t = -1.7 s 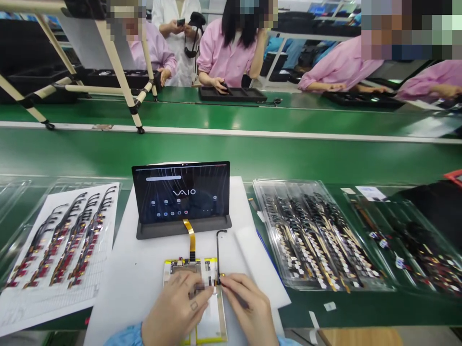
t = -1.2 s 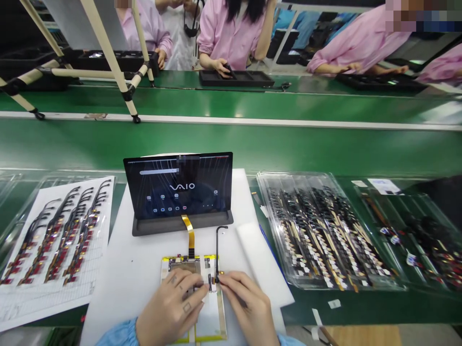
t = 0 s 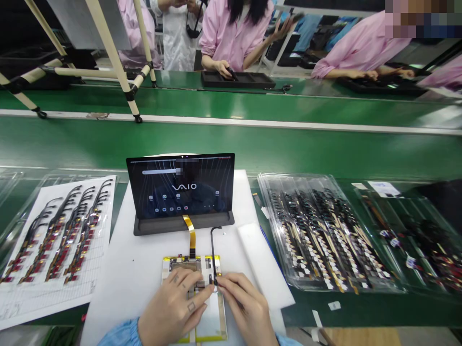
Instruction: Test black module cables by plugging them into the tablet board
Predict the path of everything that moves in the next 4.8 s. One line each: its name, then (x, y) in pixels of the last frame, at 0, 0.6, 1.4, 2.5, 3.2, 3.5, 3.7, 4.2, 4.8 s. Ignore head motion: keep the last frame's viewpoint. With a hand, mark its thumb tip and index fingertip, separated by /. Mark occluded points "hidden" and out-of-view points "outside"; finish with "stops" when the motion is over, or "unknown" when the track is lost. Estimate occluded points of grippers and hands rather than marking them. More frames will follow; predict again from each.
white foam sheet: (266, 263) (266, 263) (257, 262) (213, 296) (225, 306) (224, 299) (224, 295) (222, 285) (217, 278)
left hand: (200, 294)/(216, 283) (200, 297)/(214, 286) (183, 234)/(180, 209) (198, 319)/(201, 274) (174, 323)/(190, 287) unknown
right hand: (226, 285)/(215, 280) (224, 285)/(214, 280) (255, 275)/(259, 250) (249, 266)/(240, 238) (222, 193)/(232, 170) (216, 190)/(223, 165) (238, 197)/(247, 174) (250, 196)/(258, 179) (252, 194)/(259, 180)

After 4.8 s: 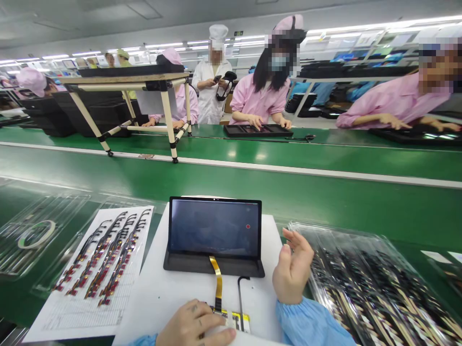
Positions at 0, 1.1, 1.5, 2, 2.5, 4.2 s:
white foam sheet: (249, 341) outside outside outside outside outside
right hand: (283, 245)/(290, 231) (291, 245)/(294, 232) (290, 245)/(294, 233) (288, 243)/(293, 232) (287, 243)/(292, 233) (268, 266)/(260, 262)

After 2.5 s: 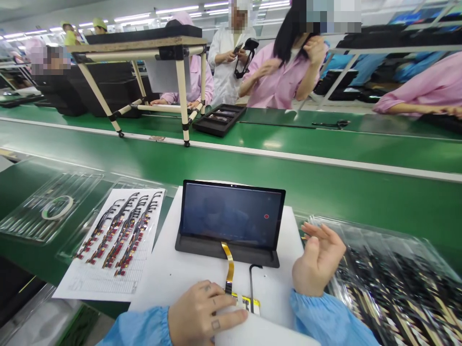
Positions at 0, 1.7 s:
white foam sheet: (263, 334) outside
left hand: outside/(246, 313) (231, 340)/(243, 316)
right hand: (313, 237)/(319, 226) (288, 258)/(279, 253)

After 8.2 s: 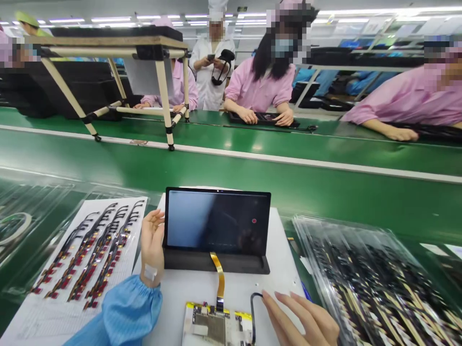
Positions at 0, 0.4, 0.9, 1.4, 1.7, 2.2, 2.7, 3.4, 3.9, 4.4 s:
left hand: (161, 222)/(156, 212) (164, 221)/(159, 211) (164, 221)/(160, 212) (163, 222)/(160, 212) (164, 222)/(161, 212) (164, 222)/(161, 212) (166, 222)/(162, 212) (173, 223)/(165, 209) (185, 226)/(165, 208) (163, 220)/(160, 208)

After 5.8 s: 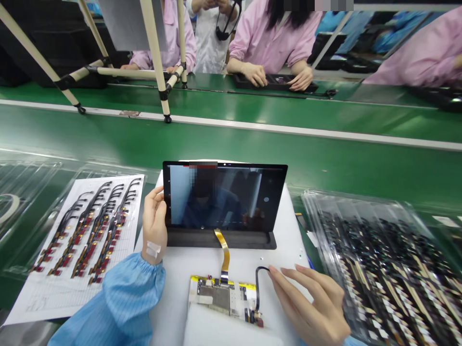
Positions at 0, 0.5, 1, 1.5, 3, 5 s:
black module flex cable: (258, 290) (258, 292) (264, 300) (262, 297) (256, 288) hidden
right hand: (273, 270)/(272, 270) (273, 272)/(273, 273) (280, 286)/(292, 288) (277, 287)/(286, 286) (269, 267)/(269, 265) unknown

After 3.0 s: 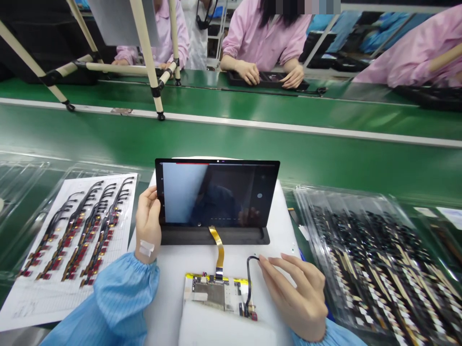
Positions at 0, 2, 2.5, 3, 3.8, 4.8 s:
black module flex cable: (250, 282) hidden hidden (262, 296) (250, 284) (249, 282)

